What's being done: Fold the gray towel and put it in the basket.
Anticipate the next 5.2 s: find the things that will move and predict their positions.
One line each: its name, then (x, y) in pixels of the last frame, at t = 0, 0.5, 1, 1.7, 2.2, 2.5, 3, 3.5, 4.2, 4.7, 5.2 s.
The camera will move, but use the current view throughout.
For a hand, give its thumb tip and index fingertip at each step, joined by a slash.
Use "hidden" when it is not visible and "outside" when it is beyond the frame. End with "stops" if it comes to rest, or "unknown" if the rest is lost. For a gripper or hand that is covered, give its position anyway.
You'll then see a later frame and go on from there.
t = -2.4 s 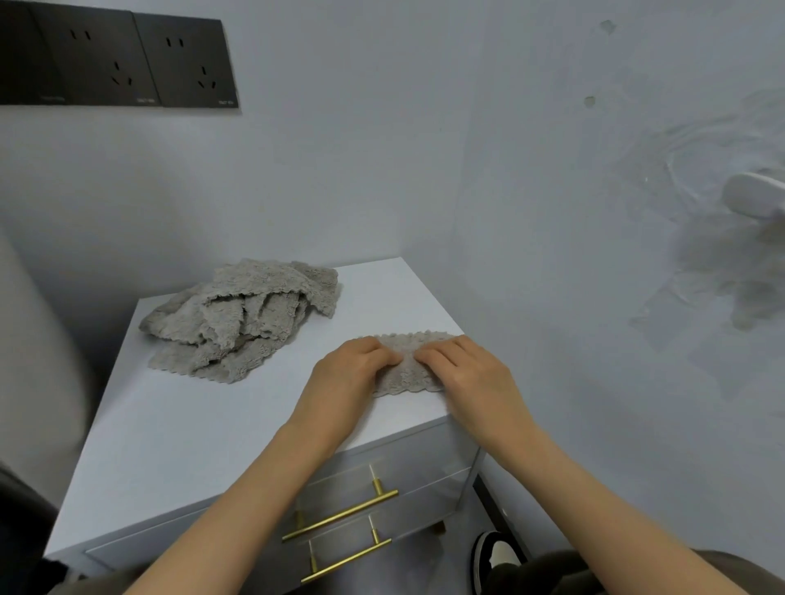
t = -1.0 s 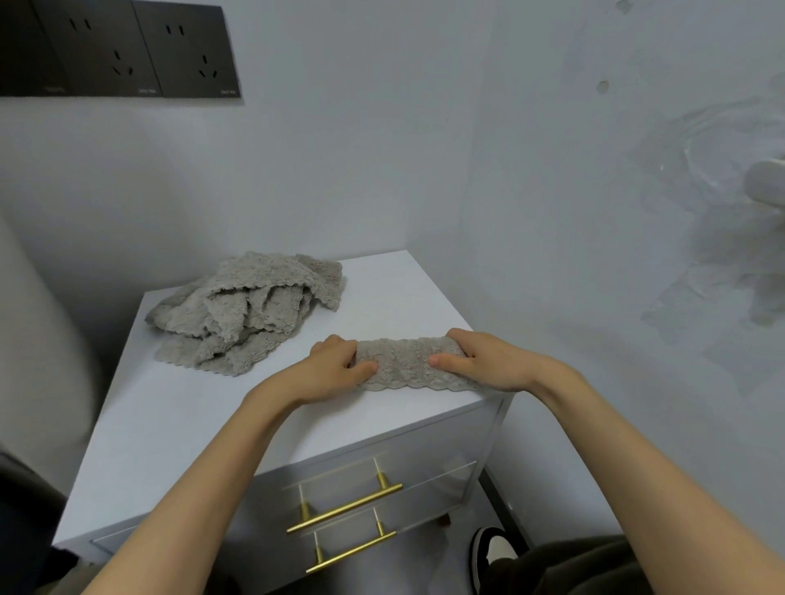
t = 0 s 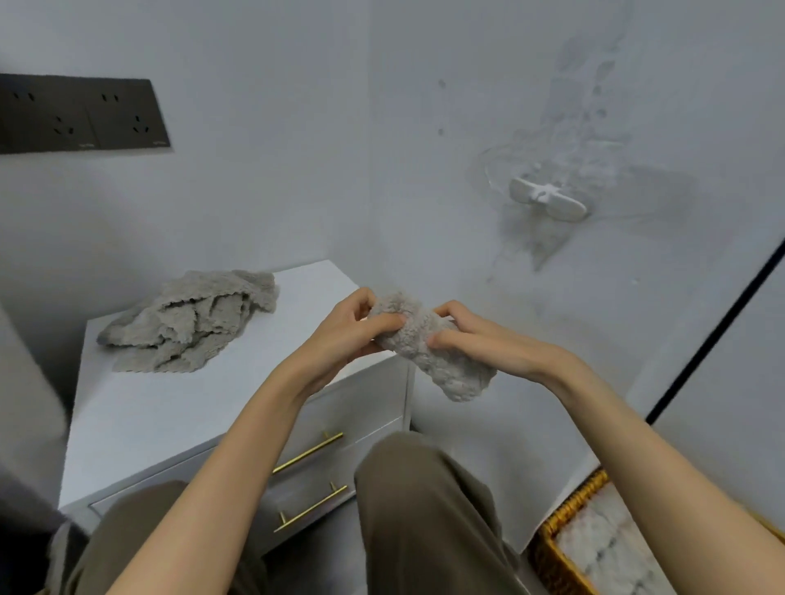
gray towel: (429, 346) (593, 468) (761, 590) (693, 532) (655, 515) (653, 522) (652, 524) (666, 525) (666, 525) hidden hidden
left hand: (401, 320)/(378, 318) (544, 396)/(522, 389) (674, 482)/(658, 460) (628, 528)/(636, 516) (620, 532)/(626, 524) (619, 532)/(624, 524) (623, 526)/(627, 517) (622, 514)/(629, 504) (560, 474)/(569, 461) (370, 336)/(382, 317) (192, 318)/(191, 291)
right hand: (422, 337)/(422, 325) (559, 440)/(524, 402) (714, 565)/(670, 506) (682, 533)/(673, 537) (654, 523)/(640, 528) (656, 530)/(679, 532) (635, 547)/(648, 519) (653, 527)/(653, 504) (600, 519)/(585, 497) (456, 367)/(440, 346) (292, 304)/(278, 287)

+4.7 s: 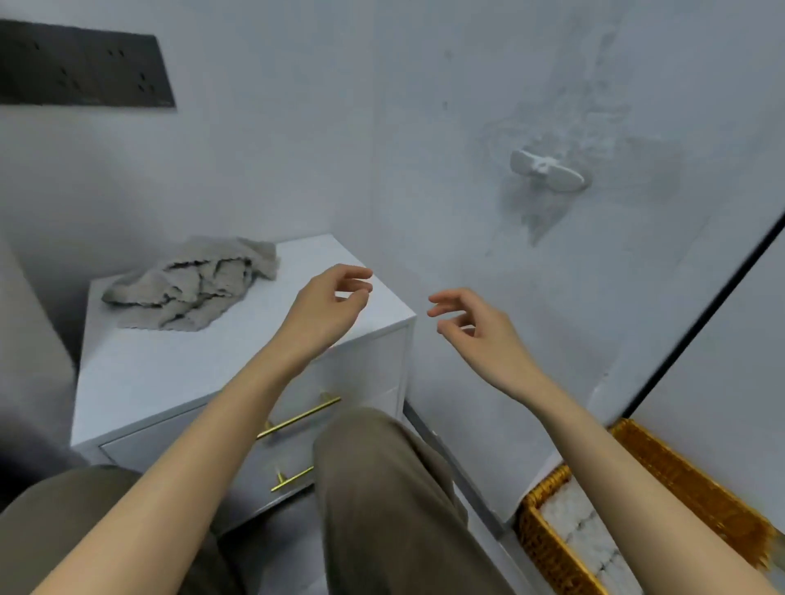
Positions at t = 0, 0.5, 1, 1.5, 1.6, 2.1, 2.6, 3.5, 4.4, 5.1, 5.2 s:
gray towel: (202, 261) (202, 261) (183, 252) (196, 259) (205, 261) (252, 269) (258, 319) (250, 296) (274, 331) (270, 317) (273, 316)
gray towel: (178, 307) (178, 307) (178, 307) (226, 286) (230, 287) (267, 321) (216, 268) stops
left hand: (362, 287)/(374, 271) (187, 269)/(186, 244) (201, 297)/(174, 270) (201, 273)/(207, 271) (206, 272)/(212, 267) (200, 273)/(209, 262) (203, 295)/(181, 330) (168, 260)/(151, 240) (206, 293)/(210, 313) (180, 280)/(181, 273) (172, 282)/(172, 277)
right hand: (443, 321)/(429, 300) (286, 260)/(272, 243) (245, 299)/(238, 272) (260, 269)/(258, 238) (272, 266)/(266, 247) (292, 250)/(293, 244) (320, 266)/(341, 297) (319, 261)/(324, 227) (302, 266)/(306, 294) (325, 259)/(320, 258) (335, 260)/(332, 259)

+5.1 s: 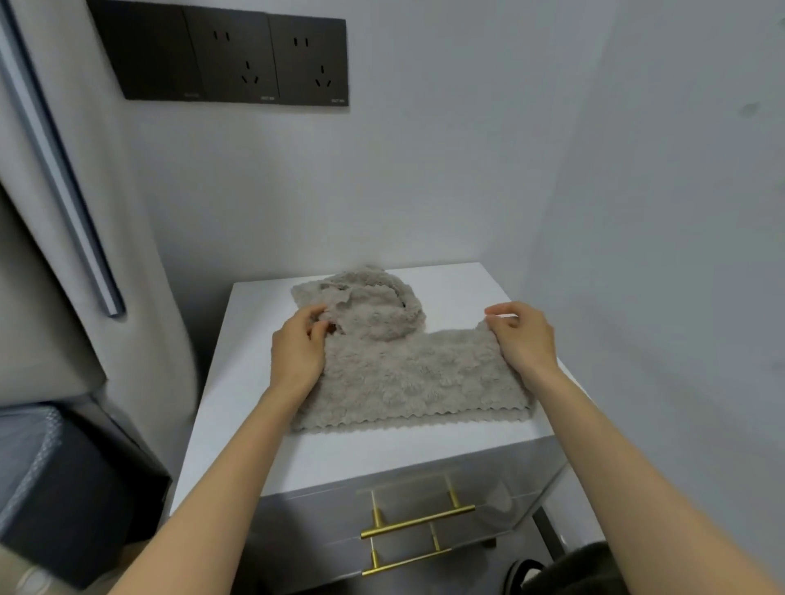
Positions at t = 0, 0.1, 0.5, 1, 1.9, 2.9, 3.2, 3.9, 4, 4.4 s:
gray towel: (411, 378) (414, 377) (412, 379) (420, 395) (430, 396) (469, 401) (490, 375) (489, 363) stops
left hand: (323, 315)/(325, 304) (315, 316)/(316, 307) (332, 345)/(310, 368) (334, 370)/(301, 360) (325, 366)/(308, 379) (429, 370)/(418, 342) (468, 384)/(436, 357) (454, 419)/(464, 377) (448, 426)/(459, 379) (464, 445)/(458, 378)
right hand: (491, 316)/(484, 313) (503, 318)/(498, 316) (492, 350)/(524, 372) (514, 363)/(537, 372) (541, 364)/(557, 380) (562, 335)/(548, 323) (529, 292)/(523, 278) (511, 402)/(498, 390) (513, 445)/(491, 407) (530, 429)/(503, 405)

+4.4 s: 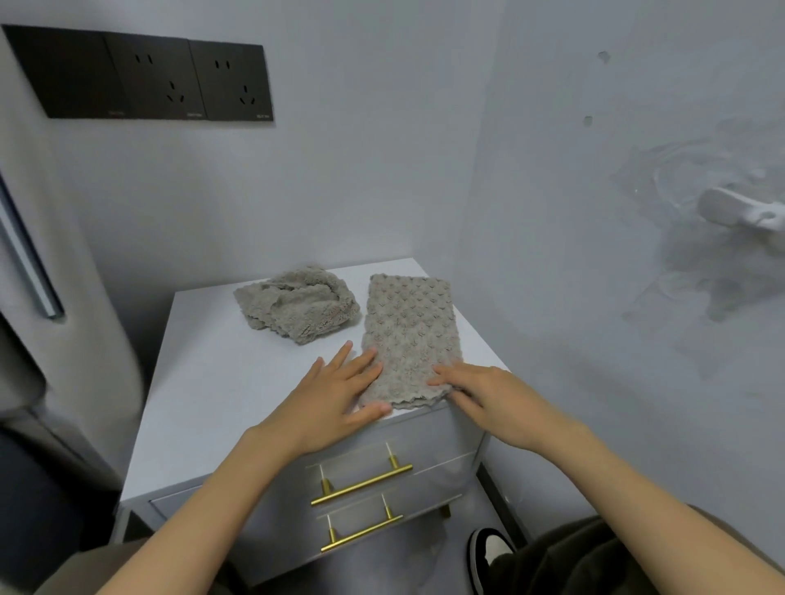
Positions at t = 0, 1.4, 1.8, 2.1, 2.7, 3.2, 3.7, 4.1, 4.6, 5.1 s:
left hand: (390, 406)/(387, 353) (395, 385)/(419, 369) (386, 384)/(403, 365) (376, 364)/(387, 358) (382, 354)/(389, 351) (402, 365)/(414, 346) (383, 357)/(394, 344) (377, 343)/(380, 339) (378, 337)/(379, 330) (394, 356)/(406, 336)
right hand: (448, 389)/(427, 372) (458, 394)/(436, 382) (462, 382)/(439, 366) (465, 362)/(455, 360) (462, 346)/(463, 345) (448, 366)/(426, 348) (458, 357)/(438, 343) (454, 350)/(455, 351) (459, 344)/(449, 336) (436, 377)/(425, 352)

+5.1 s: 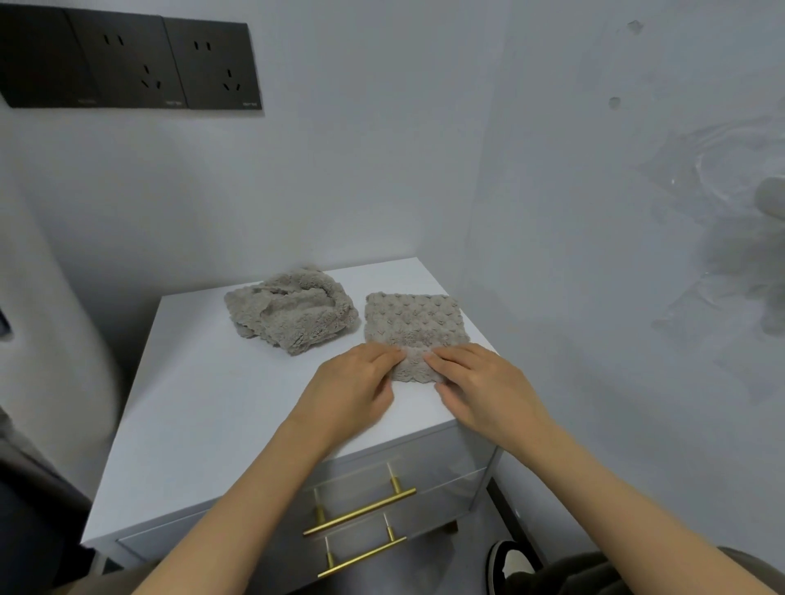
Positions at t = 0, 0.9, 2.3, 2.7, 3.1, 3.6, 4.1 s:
gray towel: (415, 336) (419, 357) (415, 352) (421, 362) (421, 378) (422, 382) (445, 373)
left hand: (395, 370)/(409, 346) (379, 351)/(368, 368) (376, 371)/(396, 346) (377, 356)/(372, 370) (375, 354)/(362, 369) (379, 355)/(361, 379) (400, 354)/(377, 375)
right hand: (442, 392)/(429, 364) (465, 356)/(468, 367) (466, 378)/(441, 349) (466, 352)/(458, 359) (460, 352)/(464, 363) (465, 353)/(476, 376) (508, 327)/(499, 333)

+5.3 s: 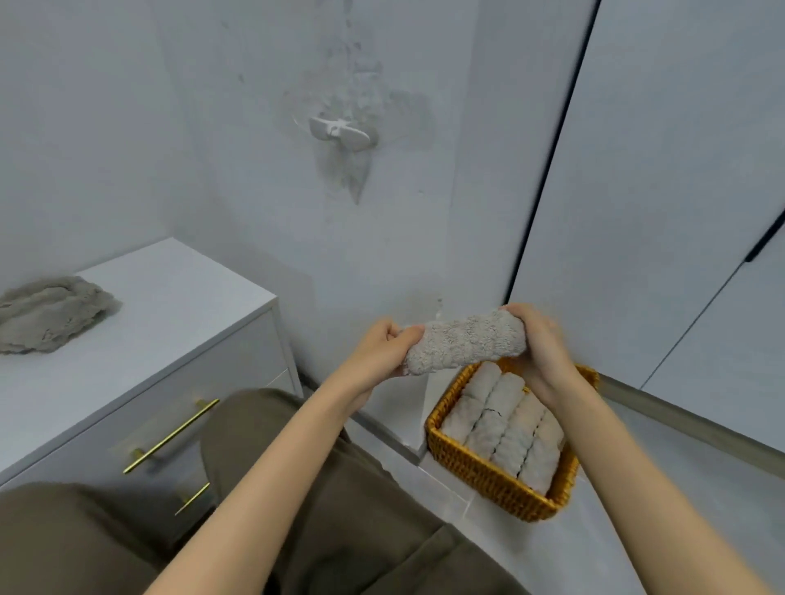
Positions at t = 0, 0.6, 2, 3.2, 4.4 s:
gray towel: (464, 341) (527, 387) (529, 410) (528, 386) hidden
left hand: (423, 324)/(406, 341) (496, 382)/(486, 392) (480, 402)/(484, 402) (477, 390)/(484, 385) (90, 279)/(86, 255)
right hand: (503, 309)/(496, 315) (536, 377)/(529, 372) (532, 400)/(542, 406) (518, 395)/(513, 383) (198, 270)/(175, 253)

